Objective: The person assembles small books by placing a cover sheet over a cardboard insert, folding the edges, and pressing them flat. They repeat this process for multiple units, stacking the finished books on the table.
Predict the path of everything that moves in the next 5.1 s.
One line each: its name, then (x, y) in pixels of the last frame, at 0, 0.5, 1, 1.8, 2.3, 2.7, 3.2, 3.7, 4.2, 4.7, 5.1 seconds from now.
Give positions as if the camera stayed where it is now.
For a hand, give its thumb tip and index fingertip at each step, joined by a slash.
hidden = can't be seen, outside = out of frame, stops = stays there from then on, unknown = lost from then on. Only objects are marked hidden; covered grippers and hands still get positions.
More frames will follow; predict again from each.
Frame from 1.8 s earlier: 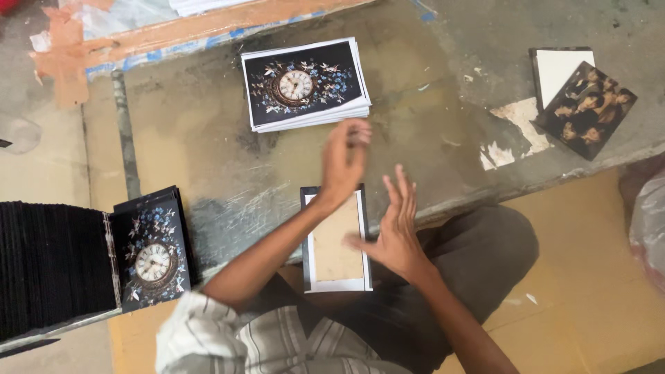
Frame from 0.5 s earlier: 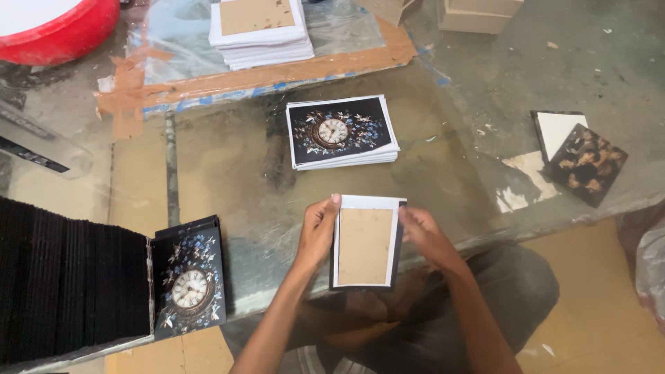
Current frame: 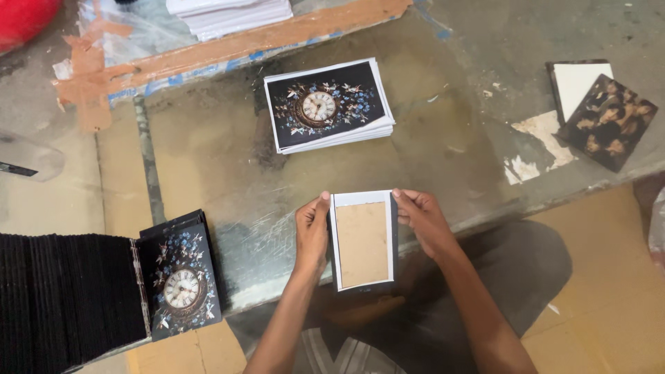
clock-print cardboard book cover: (363, 241) (366, 243) (357, 250) (351, 243) (350, 232) (347, 258) (338, 277) (104, 280) (189, 294) (171, 299) (171, 299)
left hand: (325, 194)/(337, 217) (344, 206)/(349, 201) (324, 210)/(333, 200) (337, 222)/(344, 209) (376, 184)/(385, 171) (402, 184)/(415, 163) (379, 219)/(360, 198) (121, 302)/(68, 299) (241, 302)/(210, 268) (290, 208)/(273, 180) (382, 119)/(372, 107)
right hand: (397, 191)/(381, 200) (390, 202)/(383, 200) (374, 212)/(375, 194) (367, 241)/(361, 204) (366, 230)/(378, 211) (364, 247)/(414, 207) (363, 272)/(394, 211) (397, 231)/(406, 218) (388, 231)/(396, 207) (393, 213)/(392, 197) (388, 204)/(398, 175)

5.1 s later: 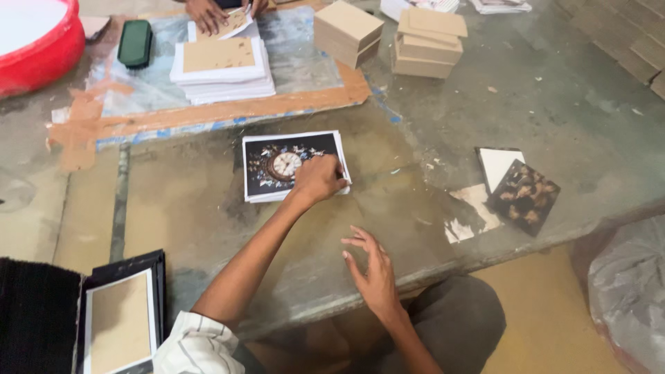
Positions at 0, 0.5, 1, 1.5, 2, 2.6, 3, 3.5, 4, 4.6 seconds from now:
clock-print cardboard book cover: (293, 164) (296, 164) (299, 158) (323, 168) (320, 204) (316, 207) (312, 203) (309, 201) (288, 203) (280, 204)
clock-print cardboard book cover: hidden hidden hidden (344, 161) (331, 194) (326, 204) (322, 200) (317, 201) (320, 215) (329, 211)
left hand: (346, 181)/(337, 172) (334, 163)/(329, 162) (319, 132)/(316, 137) (328, 208)/(330, 212) (291, 215)/(298, 222) (291, 224)/(294, 227) (281, 215)/(286, 220) (304, 232)/(298, 197) (268, 215)/(253, 185) (261, 207)/(251, 196)
right hand: (346, 252)/(355, 225) (351, 252)/(359, 225) (360, 240)/(372, 212) (345, 193)/(351, 177) (346, 210)/(336, 206) (325, 222)/(322, 218) (322, 221)/(318, 214) (320, 221)/(314, 216) (344, 217)/(338, 201) (336, 210)/(351, 205)

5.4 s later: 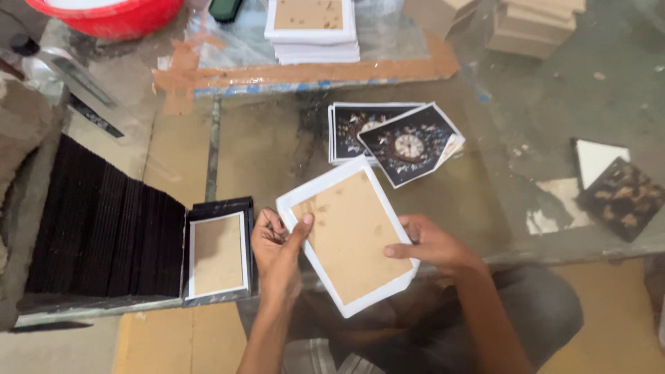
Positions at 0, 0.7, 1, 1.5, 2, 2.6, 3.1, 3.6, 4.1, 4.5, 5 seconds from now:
clock-print cardboard book cover: (349, 236) (372, 259) (376, 234) (370, 238) (380, 228) (365, 264) (363, 252) (358, 252) (355, 251) (359, 253) (354, 255)
left hand: (309, 222)/(281, 227) (352, 251)/(367, 233) (356, 218)/(365, 203) (308, 227)/(312, 215) (346, 240)/(334, 244) (347, 255)/(369, 238) (324, 233)/(329, 227) (332, 257)/(348, 231) (336, 259)/(340, 237) (359, 273)/(341, 228) (344, 238)/(323, 236)
right hand: (393, 247)/(382, 230) (403, 245)/(402, 229) (407, 217)/(401, 205) (393, 243)/(424, 205) (389, 260)/(410, 223) (398, 259)/(395, 234) (400, 246)/(389, 226) (386, 250)/(377, 234) (362, 271)/(368, 228) (371, 274)/(392, 227) (352, 285)/(396, 224)

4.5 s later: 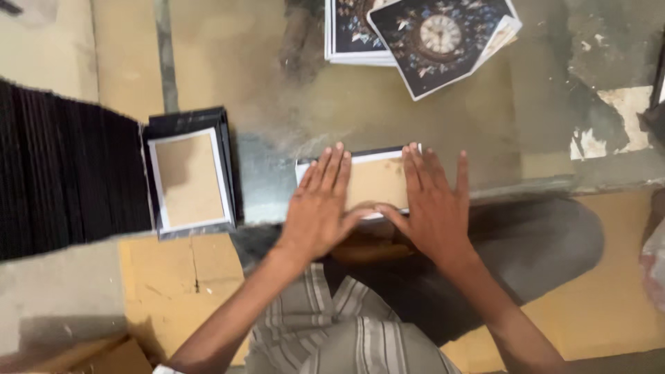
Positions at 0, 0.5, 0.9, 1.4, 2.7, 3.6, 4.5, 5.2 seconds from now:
clock-print cardboard book cover: (364, 185) (357, 187) (368, 198) (366, 195) (357, 197) (357, 190) (353, 218) (379, 143)
left hand: (361, 211)/(342, 155) (346, 166)/(319, 160) (352, 190)/(350, 200) (331, 140)/(346, 163) (344, 157)/(351, 135) (325, 22)/(336, 28) (427, 134)/(444, 118) (321, 111)/(327, 118)
right hand: (375, 207)/(409, 152) (352, 220)/(415, 152) (412, 175)/(419, 144) (411, 139)/(385, 148) (384, 156)/(385, 144) (374, 176)/(375, 140) (363, 188)/(440, 144) (416, 179)/(503, 146)

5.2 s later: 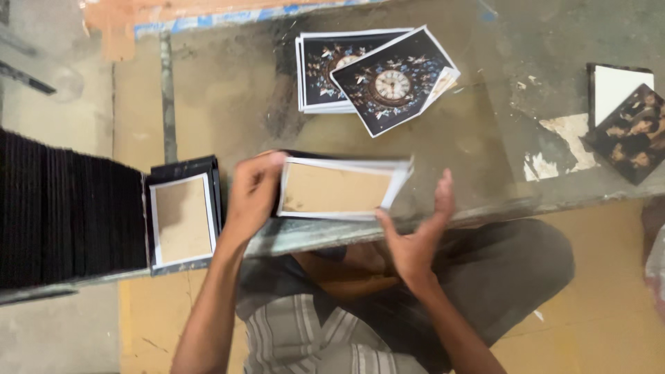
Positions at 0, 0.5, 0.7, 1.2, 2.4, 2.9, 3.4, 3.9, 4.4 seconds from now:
clock-print cardboard book cover: (341, 188) (365, 220) (354, 221) (350, 232) (341, 239) (335, 234) (336, 238) (334, 237) (332, 246)
left hand: (289, 165)/(297, 170) (322, 218)/(320, 231) (321, 195)/(336, 201) (317, 188)/(328, 206) (320, 200)/(325, 179) (322, 214)/(325, 198) (368, 177)/(379, 160) (389, 152)/(422, 138) (348, 242)/(331, 238)
right hand: (379, 217)/(444, 183) (377, 213)/(375, 199) (381, 204)/(370, 203) (387, 183)/(371, 185) (362, 203)/(363, 184) (351, 222)/(348, 183) (354, 222)/(359, 200) (350, 210)/(400, 166) (351, 247)/(359, 204)

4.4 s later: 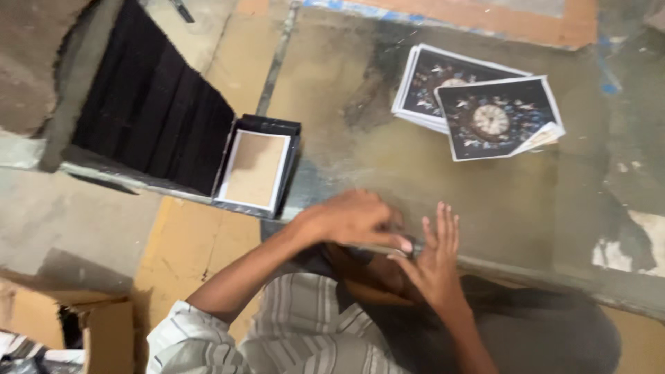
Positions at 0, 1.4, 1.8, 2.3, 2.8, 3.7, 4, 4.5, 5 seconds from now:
clock-print cardboard book cover: (374, 247) (245, 177) stops
clock-print cardboard book cover: (497, 118) (506, 157) (452, 236) (430, 231) (422, 220) (419, 215) (415, 218) stops
left hand: (404, 248)/(381, 239) (456, 180)/(489, 166) (425, 228)/(434, 202) (399, 210)/(398, 192) (388, 188)/(382, 195) (364, 184)/(364, 182) (365, 190)/(367, 189) (368, 195)/(372, 194) (366, 200)/(370, 199)
right hand: (394, 255)/(424, 216) (517, 184)/(568, 176) (471, 227)/(463, 199) (443, 223)/(445, 203) (430, 210)/(442, 171) (404, 225)/(391, 187) stops

